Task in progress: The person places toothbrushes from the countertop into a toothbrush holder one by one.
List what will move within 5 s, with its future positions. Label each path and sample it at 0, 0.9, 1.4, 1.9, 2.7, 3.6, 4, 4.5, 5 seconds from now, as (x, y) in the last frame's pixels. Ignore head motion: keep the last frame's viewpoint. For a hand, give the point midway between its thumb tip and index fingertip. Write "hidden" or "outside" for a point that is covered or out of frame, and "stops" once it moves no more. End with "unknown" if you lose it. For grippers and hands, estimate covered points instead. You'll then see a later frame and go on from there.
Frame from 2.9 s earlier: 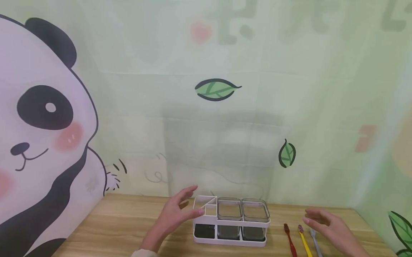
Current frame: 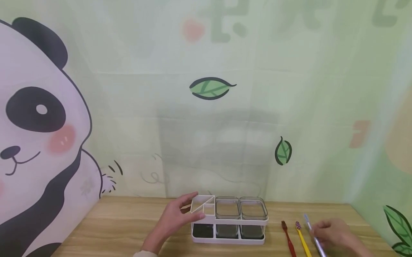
lavender toothbrush: hidden (303, 221) (289, 203) (269, 190) (234, 176) (212, 183) (209, 191) (208, 200) (206, 205)

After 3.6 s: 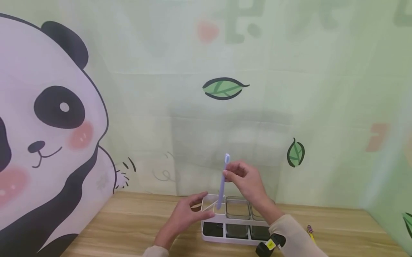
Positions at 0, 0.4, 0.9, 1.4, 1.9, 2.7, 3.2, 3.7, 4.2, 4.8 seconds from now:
lavender toothbrush: (223, 182) (220, 191) (218, 199) (216, 204) stops
right hand: (220, 168) (216, 177) (215, 183) (213, 188) (213, 189) (212, 189) (212, 189) (218, 186) (235, 182) (258, 184)

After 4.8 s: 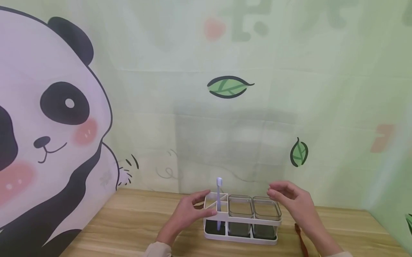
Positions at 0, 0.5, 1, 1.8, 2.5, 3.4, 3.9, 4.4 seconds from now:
right hand: (261, 183) (280, 188) (294, 191) (303, 204) (306, 224) (304, 229) unknown

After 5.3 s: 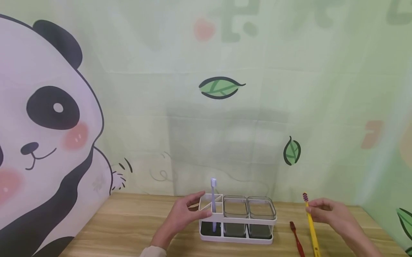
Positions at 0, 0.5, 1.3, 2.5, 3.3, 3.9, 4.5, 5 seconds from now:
yellow toothbrush: (312, 226) (308, 217) (282, 200) (234, 182) (224, 183) (223, 191) (221, 201) (221, 204)
right hand: (295, 200) (296, 193) (274, 178) (232, 163) (224, 165) (221, 172) (218, 181) (217, 185)

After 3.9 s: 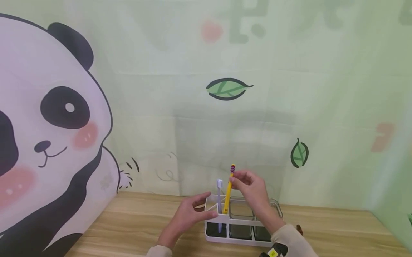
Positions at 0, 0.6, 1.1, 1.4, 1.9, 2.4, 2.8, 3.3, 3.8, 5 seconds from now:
yellow toothbrush: (229, 192) (227, 202) (227, 205) stops
right hand: (227, 174) (224, 183) (223, 186) (224, 188) (223, 189) (225, 188) (234, 185) (251, 187) (267, 190) (292, 211)

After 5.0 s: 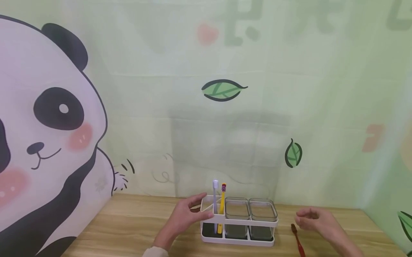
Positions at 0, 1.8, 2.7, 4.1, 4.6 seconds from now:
red toothbrush: (299, 243) (299, 242) hidden (284, 206) (262, 196)
right hand: (287, 210) (287, 229) unknown

